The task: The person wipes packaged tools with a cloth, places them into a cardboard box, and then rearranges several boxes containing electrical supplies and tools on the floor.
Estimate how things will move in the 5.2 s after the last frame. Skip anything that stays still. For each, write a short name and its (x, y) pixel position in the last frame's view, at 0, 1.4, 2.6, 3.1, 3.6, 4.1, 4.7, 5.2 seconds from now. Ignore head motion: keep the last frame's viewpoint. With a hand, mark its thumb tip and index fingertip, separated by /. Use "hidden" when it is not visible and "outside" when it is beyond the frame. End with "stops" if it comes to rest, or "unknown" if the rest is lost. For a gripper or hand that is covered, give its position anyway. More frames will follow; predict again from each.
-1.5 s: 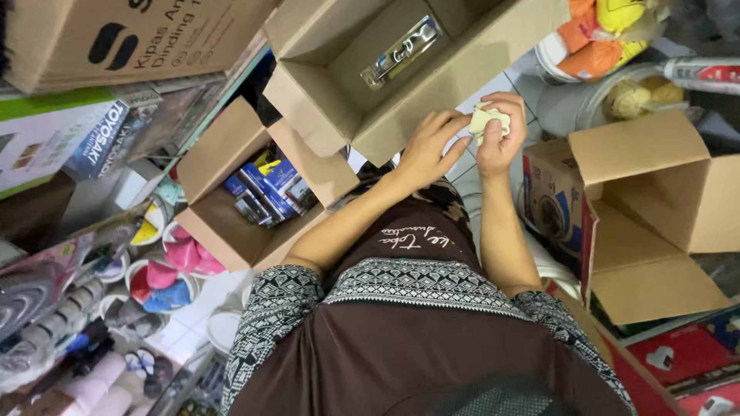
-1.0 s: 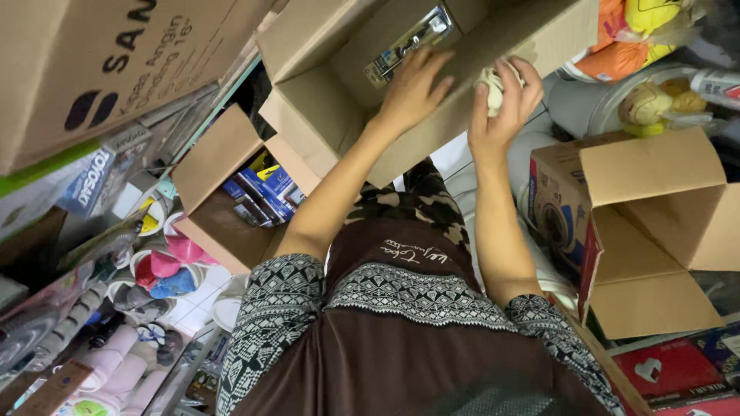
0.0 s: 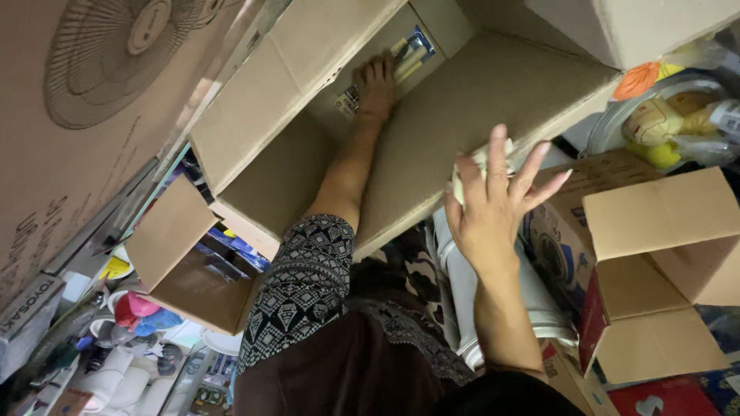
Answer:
pale yellow wiping cloth: (476, 173) (426, 227) outside outside outside outside outside outside
packaged soldering iron: (387, 69) (403, 119) outside outside outside outside outside outside
left hand: (388, 79)/(385, 50) (386, 170)/(376, 135) outside outside outside outside outside outside
right hand: (453, 187)/(459, 163) (416, 228)/(415, 219) outside outside outside outside outside outside

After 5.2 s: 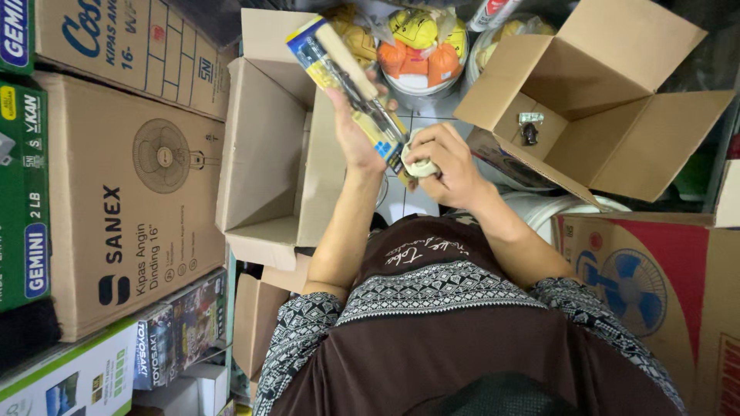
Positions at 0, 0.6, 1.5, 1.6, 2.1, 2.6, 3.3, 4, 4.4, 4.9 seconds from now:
pale yellow wiping cloth: (419, 159) (474, 149) (471, 112) (468, 113) (486, 59) (496, 84) (508, 29) outside outside outside
packaged soldering iron: (353, 98) (378, 110) (454, 87) (454, 86) (452, 105) (438, 56) outside outside outside outside
left hand: (326, 92)/(361, 75) (343, 76)/(384, 69) (455, 116)/(410, 69) (447, 110)/(424, 60) (465, 117)/(460, 64) (426, 53)/(457, 42) (466, 50)/(452, 2) outside outside outside
right hand: (423, 170)/(416, 157) (467, 145)/(463, 137) (473, 82)/(472, 68) (467, 86)/(464, 71) (479, 67)/(498, 44) (481, 83)/(482, 49) (480, 41)/outside outside outside outside

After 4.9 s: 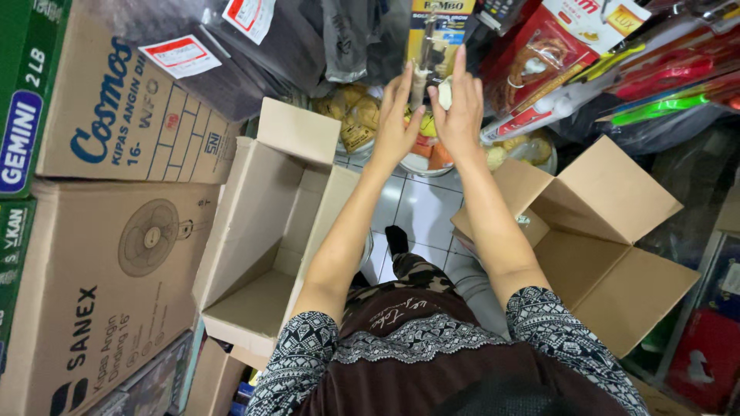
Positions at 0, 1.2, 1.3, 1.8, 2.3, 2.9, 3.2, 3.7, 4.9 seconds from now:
pale yellow wiping cloth: (445, 95) (420, 221) (415, 225) (425, 304) (418, 379) outside outside outside outside
left hand: (421, 109)/(407, 64) (419, 230)/(410, 193) (417, 233)/(409, 198) (427, 310)/(420, 277) (424, 384)/(405, 355) outside outside outside outside
right hand: (432, 89)/(465, 48) (441, 220)/(419, 194) (430, 226)/(416, 201) (436, 310)/(424, 282) (425, 390)/(409, 365) outside outside outside outside

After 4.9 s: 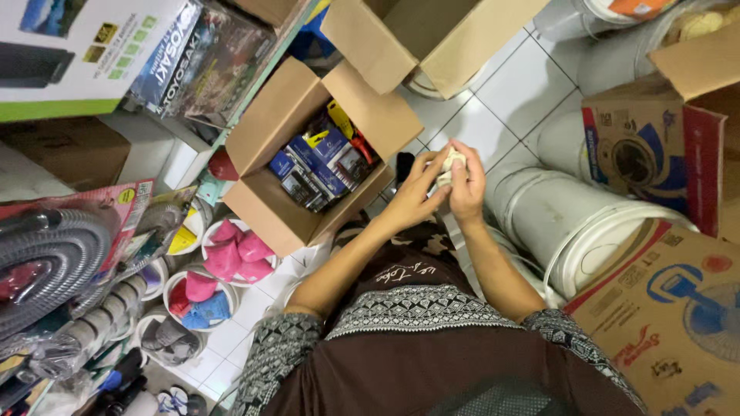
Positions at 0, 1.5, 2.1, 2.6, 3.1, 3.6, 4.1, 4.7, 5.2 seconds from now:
pale yellow wiping cloth: (449, 166) hidden (383, 227) (467, 185) (571, 132) hidden hidden hidden hidden
long pale cardboard box: (422, 23) hidden hidden (421, 27) (510, 78) (479, 132) (487, 143) (511, 152) (521, 144)
brown cardboard box of tools: (318, 150) (342, 155) (348, 152) (348, 144) (351, 140) (354, 134) stops
left hand: (448, 189)/(448, 147) (306, 152)/(287, 123) (300, 135)/(293, 131) (392, 136)/(380, 105) (410, 179)/(410, 141) (415, 179)/(409, 148) (399, 171)/(404, 154) (478, 198)/(473, 164) (502, 174)/(497, 146)
right hand: (457, 161)/(452, 143) (361, 198)/(381, 202) (364, 188)/(383, 186) (470, 28)/(492, 37) (589, 87)/(595, 86) (515, 174)/(527, 166) (509, 189)/(518, 190) (532, 206)/(540, 204) (550, 180)/(565, 177)

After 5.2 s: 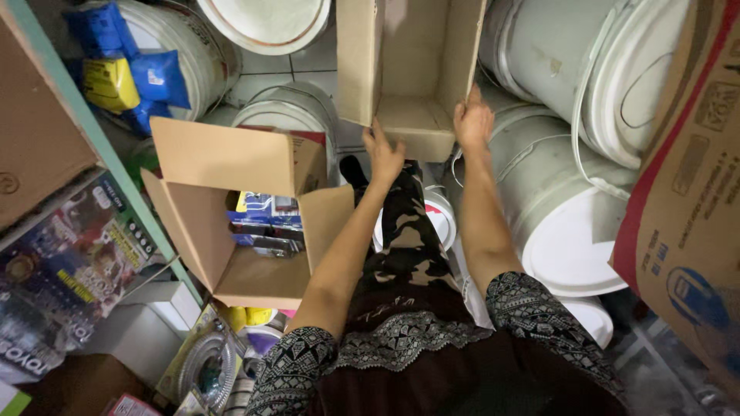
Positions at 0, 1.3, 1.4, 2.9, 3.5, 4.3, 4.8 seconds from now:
pale yellow wiping cloth: hidden (317, 262) (311, 268) (305, 148) (326, 155) (345, 161) (326, 89)
long pale cardboard box: (410, 64) (399, 49) stops
brown cardboard box of tools: (249, 220) (249, 220) (249, 220) (244, 101) (239, 42) (226, 55) (222, 53)
left hand: (402, 137)/(372, 113) (233, 256)/(206, 244) (219, 261)/(186, 251) (138, 133)/(136, 141) (130, 11)/(122, 21) (288, 76)/(279, 37) (300, 73)/(273, 28)
right hand: (460, 98)/(473, 79) (285, 247)/(306, 211) (278, 253)/(298, 216) (268, 107)/(284, 104) outside (351, 131)/(356, 133) (317, 73)/(325, 55)

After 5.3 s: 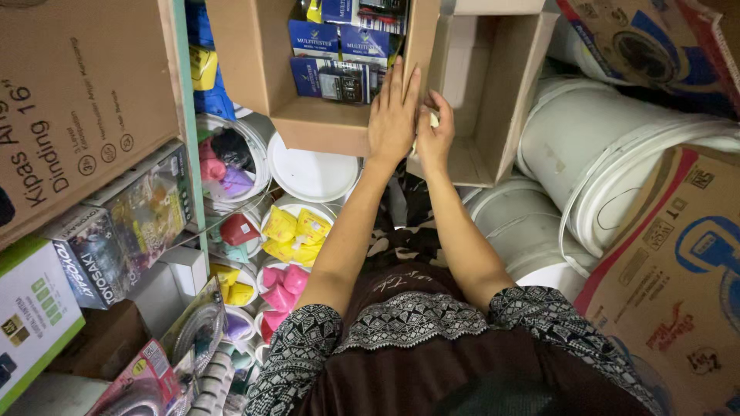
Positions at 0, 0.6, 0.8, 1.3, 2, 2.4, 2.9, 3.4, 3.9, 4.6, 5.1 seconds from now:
pale yellow wiping cloth: (429, 120) (430, 124) (428, 122) (427, 119) (421, 105) (358, 56) (333, 45) outside (367, 179) (526, 275) (597, 186)
blue multitester pack: (362, 12) (362, 12) (362, 12) (362, 12) (362, 12) (362, 12) outside outside (362, 104) (418, 53) outside
left hand: (420, 110)/(413, 66) (416, 115)/(414, 77) (415, 114)/(413, 79) (416, 111)/(411, 78) (399, 132)/(381, 94) (340, 76)/(327, 61) outside/(315, 2) outside/(305, 0) (341, 204)/(336, 193) (367, 168)/(421, 119) unknown
right hand: (423, 109)/(433, 92) (422, 115)/(432, 100) (422, 115)/(432, 94) (422, 111)/(428, 91) (414, 87)/(419, 72) (341, 51)/(344, 29) (324, 38)/(317, 17) outside (358, 185)/(360, 167) (566, 273)/(561, 265) (589, 169)/(648, 51)

